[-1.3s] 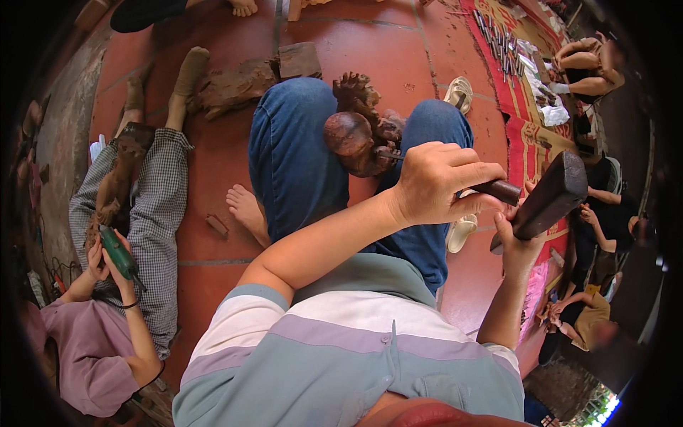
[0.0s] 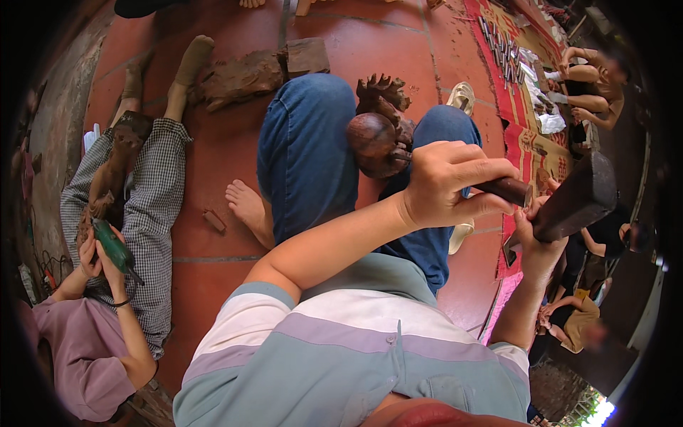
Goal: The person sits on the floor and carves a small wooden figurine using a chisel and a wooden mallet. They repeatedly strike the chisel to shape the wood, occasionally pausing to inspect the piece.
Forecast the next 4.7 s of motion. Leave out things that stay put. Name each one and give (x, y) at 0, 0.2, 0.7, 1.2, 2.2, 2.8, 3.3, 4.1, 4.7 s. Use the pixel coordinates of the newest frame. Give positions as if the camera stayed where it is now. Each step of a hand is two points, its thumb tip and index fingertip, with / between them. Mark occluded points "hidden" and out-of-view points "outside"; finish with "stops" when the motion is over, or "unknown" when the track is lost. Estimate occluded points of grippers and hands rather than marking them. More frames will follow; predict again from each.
wood-handled chisel: (491, 185) (466, 175) (474, 169) (488, 209) (465, 174) (482, 166) (493, 174) (481, 168) (482, 142)
dark wooden mallet: (568, 205) (583, 225) (585, 217) (567, 208) (563, 196) (580, 203) (569, 192) (557, 200) (582, 174)
left hand: (506, 213)/(507, 169) (489, 217)/(490, 158) (492, 201)/(491, 152) (512, 248)/(513, 208) (491, 211)/(486, 163) (514, 194)/(502, 154) (528, 202)/(519, 171) (515, 206)/(505, 161) (514, 155)/(500, 126)
right hand: (518, 213)/(548, 181) (523, 214)/(555, 184) (532, 223)/(557, 193) (526, 223)/(542, 217) (532, 222)/(555, 184) (536, 223)/(556, 198) (527, 215)/(547, 191) (524, 221)/(548, 190) (528, 199)/(551, 164)

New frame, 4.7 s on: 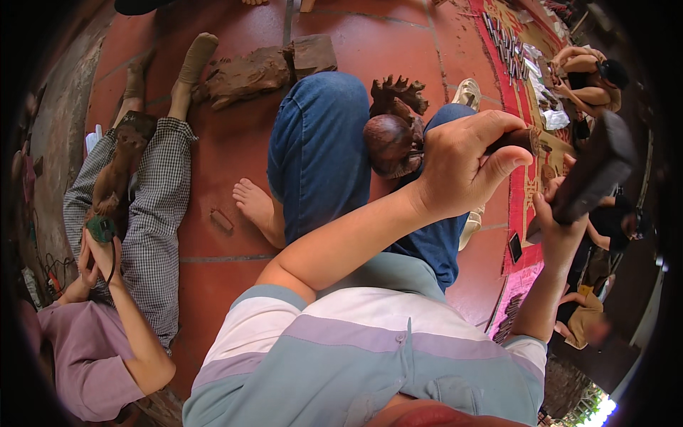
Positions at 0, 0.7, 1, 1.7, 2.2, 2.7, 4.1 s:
wood-handled chisel: (496, 143) (513, 198) (495, 197) (389, 211) (367, 212) (317, 148) (333, 140)
dark wooden mallet: (589, 174) (538, 189) (512, 200) (471, 195) (465, 190) stops
left hand: (529, 157)/(514, 128) (539, 234)/(538, 202) (514, 221)/(515, 184) (414, 224)/(389, 146) (387, 224)/(373, 189) (349, 143)/(342, 119) (380, 153)/(358, 110)
right hand: (537, 198)/(559, 163) (500, 216)/(513, 196) (480, 222)/(499, 190) (447, 228)/(463, 192) stops

